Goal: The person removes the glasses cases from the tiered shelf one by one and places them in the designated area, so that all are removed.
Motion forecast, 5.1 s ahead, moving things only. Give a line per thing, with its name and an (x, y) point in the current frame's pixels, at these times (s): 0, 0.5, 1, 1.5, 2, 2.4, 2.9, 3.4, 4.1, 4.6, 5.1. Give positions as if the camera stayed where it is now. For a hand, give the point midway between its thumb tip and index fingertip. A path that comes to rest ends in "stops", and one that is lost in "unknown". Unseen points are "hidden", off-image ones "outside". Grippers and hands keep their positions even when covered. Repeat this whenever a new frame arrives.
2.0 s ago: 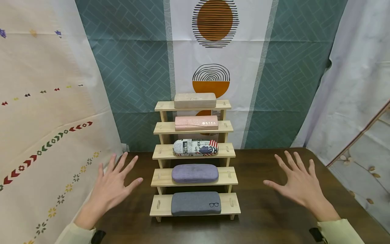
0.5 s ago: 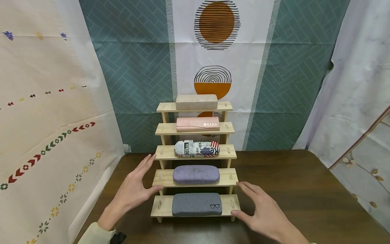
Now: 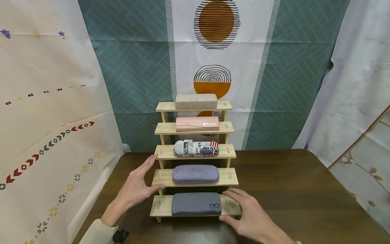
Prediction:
gray glasses case: (196, 204) (196, 204) (196, 204) (197, 205) (198, 205) (198, 205) (198, 205) (198, 205) (202, 206) (216, 203) (233, 193)
right hand: (219, 205) (211, 204) (210, 203) (204, 202) (204, 203) (203, 204) (203, 204) (203, 204) (207, 204) (221, 202) (238, 193)

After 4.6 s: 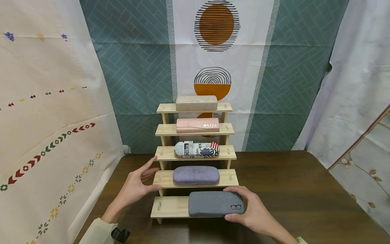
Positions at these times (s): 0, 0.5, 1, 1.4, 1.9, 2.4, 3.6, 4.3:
gray glasses case: (216, 204) (233, 194) (246, 181) (256, 172) (268, 167) (272, 165) (267, 167) (263, 169)
right hand: (222, 203) (239, 194) (253, 181) (263, 173) (274, 168) (277, 166) (272, 166) (268, 167)

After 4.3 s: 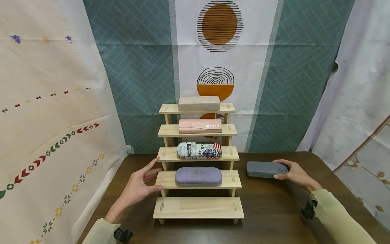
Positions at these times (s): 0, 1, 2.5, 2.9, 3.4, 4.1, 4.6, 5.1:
right hand: (272, 169) (270, 169) (270, 165) (270, 165) (271, 164) (266, 171) (241, 177) (217, 179)

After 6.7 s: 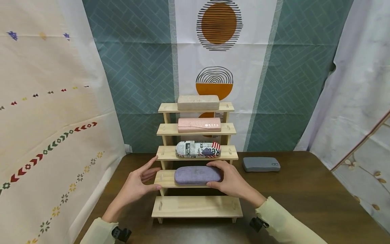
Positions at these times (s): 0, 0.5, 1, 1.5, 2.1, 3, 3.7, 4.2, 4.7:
purple glasses case: (198, 175) (198, 175) (199, 176) (199, 176) (200, 176) (206, 179) (225, 179) (244, 177) (269, 172)
right hand: (204, 175) (204, 175) (204, 177) (204, 177) (204, 175) (212, 177) (233, 177) (253, 175) (276, 172)

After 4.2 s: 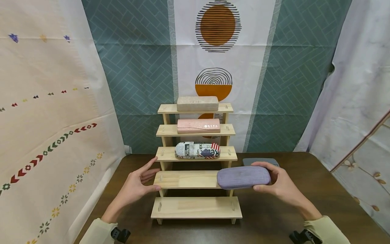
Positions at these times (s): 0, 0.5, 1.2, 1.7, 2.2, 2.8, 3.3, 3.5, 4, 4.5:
purple glasses case: (243, 178) (264, 168) (274, 178) (270, 179) (267, 177) (268, 177) stops
right hand: (252, 176) (275, 172) (280, 176) (276, 176) (274, 175) (273, 176) (274, 177) stops

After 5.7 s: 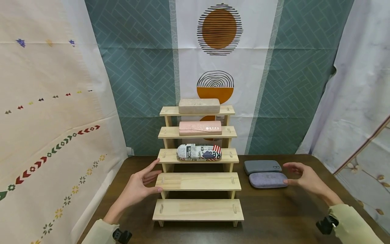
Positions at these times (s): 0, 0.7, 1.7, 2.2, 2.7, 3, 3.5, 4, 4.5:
right hand: (282, 174) (252, 164) (210, 151) (206, 152) stops

